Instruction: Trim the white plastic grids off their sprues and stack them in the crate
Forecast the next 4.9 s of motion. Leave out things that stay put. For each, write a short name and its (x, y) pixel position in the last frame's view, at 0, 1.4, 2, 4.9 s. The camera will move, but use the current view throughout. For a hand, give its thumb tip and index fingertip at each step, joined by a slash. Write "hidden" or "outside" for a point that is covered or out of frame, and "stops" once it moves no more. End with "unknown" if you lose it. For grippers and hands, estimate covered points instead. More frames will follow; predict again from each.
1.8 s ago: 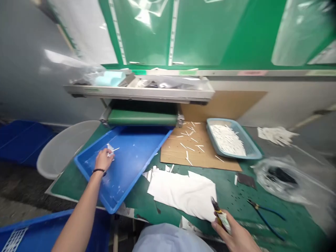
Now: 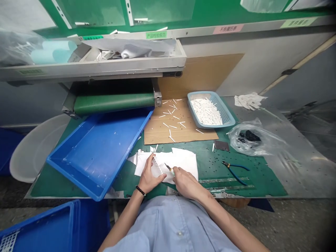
yellow-handled cutters: (171, 170) (164, 171) (177, 161) (196, 156)
left hand: (164, 175)/(154, 154) (163, 175)/(154, 154) (152, 170)/(149, 161) unknown
right hand: (176, 178)/(173, 174) (169, 176)/(167, 175) (178, 167)/(178, 165) unknown

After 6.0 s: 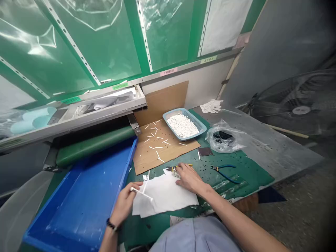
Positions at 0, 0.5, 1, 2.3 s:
white plastic grid: (142, 194) (156, 190) (150, 198) (150, 198)
yellow-handled cutters: (176, 170) (184, 164) (183, 183) (160, 198)
left hand: (134, 188)/(137, 191) (162, 196)/(151, 179) (159, 201)/(143, 184) (159, 204)/(146, 185)
right hand: (180, 179)/(177, 172) (185, 166)/(186, 170) (178, 184)/(175, 174) (166, 202)/(164, 202)

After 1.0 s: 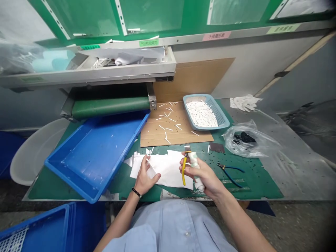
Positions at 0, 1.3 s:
yellow-handled cutters: (190, 167) (159, 172)
right hand: (185, 166)/(182, 157) (163, 177)/(161, 176)

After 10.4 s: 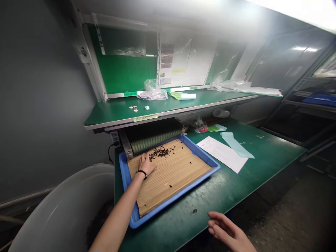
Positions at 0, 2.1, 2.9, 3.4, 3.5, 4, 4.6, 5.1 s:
bunch of black plastic sprues: (159, 153) (80, 210) hidden hidden hidden hidden hidden hidden
left hand: (156, 165)/(148, 153) (86, 210)/(52, 222) (164, 153)/(165, 154) (163, 153)/(164, 154) (162, 153)/(163, 154) (156, 148)/(157, 148) (163, 149)/(163, 150) (153, 150)/(154, 150)
right hand: (214, 224)/(207, 216) (124, 182)/(115, 177) (177, 148)/(174, 149) (177, 148)/(174, 147) (178, 144)/(175, 144) (171, 147)/(169, 148) (173, 144)/(174, 145) (165, 146)/(166, 147)

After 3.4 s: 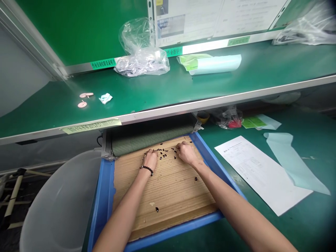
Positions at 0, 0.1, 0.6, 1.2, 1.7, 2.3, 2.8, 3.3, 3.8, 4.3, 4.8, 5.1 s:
handful of black plastic scraps: hidden hidden (147, 154) (144, 155) (142, 156) (138, 157) (136, 157) (136, 160) (137, 164) hidden hidden hidden
left hand: (158, 156)/(159, 157) (157, 156)/(158, 156) (146, 151)/(148, 152) (159, 150)/(160, 151) (142, 154)/(143, 154) (148, 153)/(149, 154) (138, 154)/(138, 154) (144, 158)/(143, 159) (141, 159)/(141, 159) (151, 169)/(152, 171) unknown
right hand: (179, 151)/(177, 149) (181, 147)/(178, 146) (170, 149)/(168, 150) (173, 148)/(174, 149) (162, 148)/(163, 150) (162, 145)/(163, 149) (153, 153)/(154, 153) (149, 154)/(150, 155) (169, 152)/(167, 150) (139, 176)/(133, 175) (196, 170)/(194, 167) (188, 177)/(185, 175)

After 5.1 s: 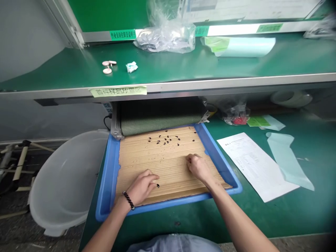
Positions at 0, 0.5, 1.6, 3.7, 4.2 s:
left hand: (153, 184)/(156, 179) (159, 176)/(161, 180) (157, 111)/(158, 110) (114, 124)/(110, 120) unknown
right hand: (189, 162)/(186, 160) (193, 134)/(190, 132) (175, 127)/(169, 127) unknown

